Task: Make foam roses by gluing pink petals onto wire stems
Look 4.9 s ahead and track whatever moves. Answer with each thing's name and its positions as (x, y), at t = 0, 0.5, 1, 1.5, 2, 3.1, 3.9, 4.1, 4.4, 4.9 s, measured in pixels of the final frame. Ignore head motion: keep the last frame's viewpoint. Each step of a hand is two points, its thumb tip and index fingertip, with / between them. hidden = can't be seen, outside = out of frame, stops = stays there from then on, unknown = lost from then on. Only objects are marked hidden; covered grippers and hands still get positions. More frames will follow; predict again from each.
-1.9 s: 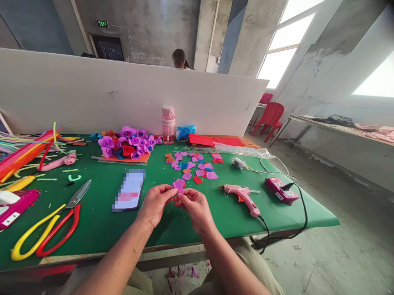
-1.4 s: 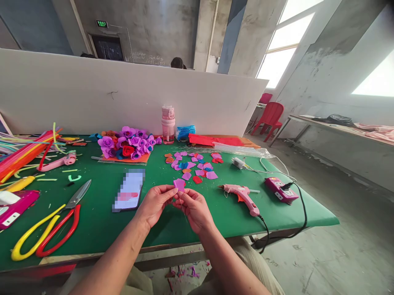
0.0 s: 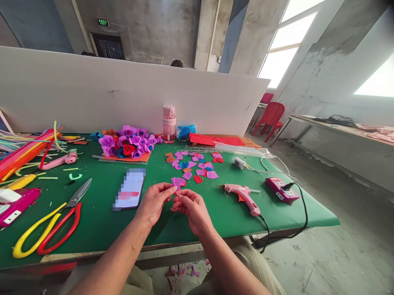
left hand: (179, 188)/(177, 189) (178, 188)/(178, 188) (180, 189)/(178, 189) (178, 188)/(177, 190) (179, 189)/(179, 187) (179, 188)/(180, 191) (181, 189)/(178, 192) (178, 188)/(179, 184) (177, 186)/(177, 187) (174, 183)/(177, 181)

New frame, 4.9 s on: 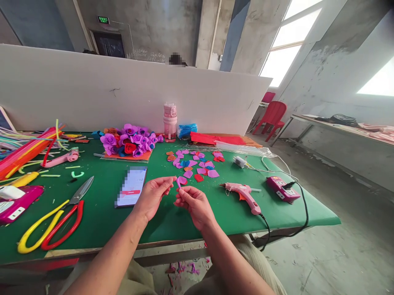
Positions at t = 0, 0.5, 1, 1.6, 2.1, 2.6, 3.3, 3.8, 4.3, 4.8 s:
wire stem with rolled pink foam bud: (179, 184) (179, 185) (180, 186) (175, 182) (181, 186) (189, 186) stops
left hand: (175, 181)/(178, 179) (179, 183)/(180, 181) (182, 189)/(182, 190) (181, 188)/(177, 185) (185, 191)/(182, 192) (189, 195)/(186, 199) stops
right hand: (179, 190)/(178, 192) (181, 191)/(178, 193) (180, 190)/(175, 194) (189, 187)/(186, 186) (189, 184)/(188, 189) (194, 181)/(187, 188) (188, 188)/(184, 184) (203, 179)/(200, 181) (202, 179)/(197, 177) (202, 179)/(196, 178)

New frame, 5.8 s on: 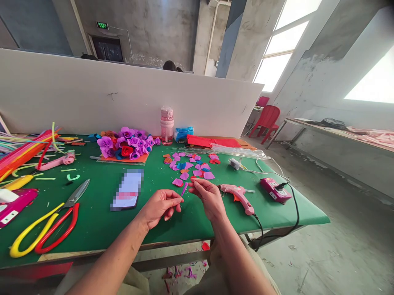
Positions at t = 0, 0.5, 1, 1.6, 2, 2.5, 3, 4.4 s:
right hand: (195, 182)/(192, 180) (195, 183)/(194, 183) (196, 182)/(196, 183) (201, 179)/(199, 186) (198, 180)/(195, 181) (186, 188)/(187, 194) (192, 183)/(191, 187) (188, 186)/(186, 195)

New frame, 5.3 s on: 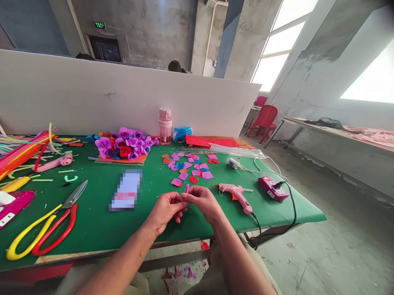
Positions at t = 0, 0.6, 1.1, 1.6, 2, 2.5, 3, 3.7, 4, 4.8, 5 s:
wire stem with rolled pink foam bud: (187, 190) (185, 191) (170, 183) (166, 179) (160, 179) (168, 188) (169, 185) (177, 191) stops
pink foam petal: (183, 176) (183, 176) (183, 176) (183, 176) (180, 176) (175, 205) (178, 203) (178, 210) stops
left hand: (192, 201)/(186, 205) (189, 200)/(184, 203) (177, 191)/(178, 191) (167, 186)/(167, 190) (166, 186)/(165, 191) (179, 201)/(176, 200) (178, 194)/(176, 199) (180, 205)/(177, 208) stops
right hand: (184, 194)/(186, 198) (196, 180)/(191, 186) (174, 203)/(175, 208) (196, 176)/(195, 181) (185, 175)/(187, 176) (174, 202)/(178, 196) (179, 205)/(183, 206) (249, 207)/(246, 202) (251, 207)/(247, 205) (240, 202)/(245, 201) (241, 199)/(245, 198)

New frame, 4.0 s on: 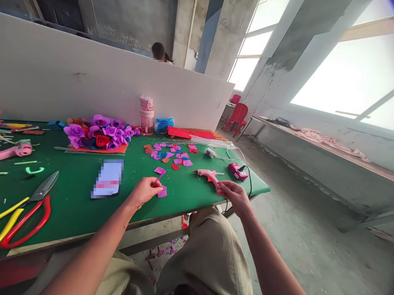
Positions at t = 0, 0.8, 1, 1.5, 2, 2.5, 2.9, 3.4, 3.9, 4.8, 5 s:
pink hot glue gun: (211, 176) (210, 175) (212, 175) (196, 180) (181, 187) (180, 187) (179, 188) (178, 188) (178, 187) (181, 185) (182, 185)
left hand: (164, 188)/(161, 191) (164, 189)/(161, 191) (162, 189)/(160, 191) (159, 191)/(159, 193) stops
right hand: (220, 184)/(218, 184) (213, 183)/(217, 182) (214, 181)/(217, 180) (198, 183)/(195, 191) (181, 193)/(183, 202) (181, 193)/(181, 199) (182, 194)/(182, 199) (180, 194)/(182, 200) (180, 193)/(182, 200) (183, 190)/(188, 198) (183, 190)/(188, 198)

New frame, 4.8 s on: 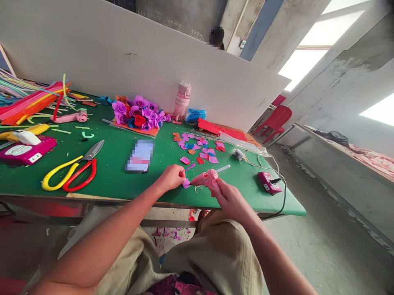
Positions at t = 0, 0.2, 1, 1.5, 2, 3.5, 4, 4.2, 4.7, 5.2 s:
wire stem with rolled pink foam bud: (190, 167) (190, 167) (184, 162) (183, 152) (181, 145) (194, 159) stops
pink foam petal: (186, 184) (186, 183) (186, 178) (185, 171) (189, 159) (197, 158) (197, 159) (197, 158) (194, 156) (194, 156)
pink hot glue gun: (209, 179) (209, 179) (234, 173) (240, 179) stops
left hand: (183, 180)/(184, 182) (183, 180)/(184, 182) (188, 175)/(183, 175) (188, 166)/(183, 168) (179, 154)/(179, 160) (194, 164)/(188, 168) (195, 165)/(189, 168) (194, 165)/(189, 169) (193, 164)/(189, 168) (193, 163)/(190, 164)
right hand: (211, 185)/(215, 195) (211, 184)/(215, 194) (236, 174)/(231, 183) (215, 167)/(210, 169) (193, 155)/(187, 160) (202, 155)/(195, 160) (202, 155)/(196, 160) (202, 155)/(195, 159) (196, 158)/(192, 155) (193, 160)/(193, 155)

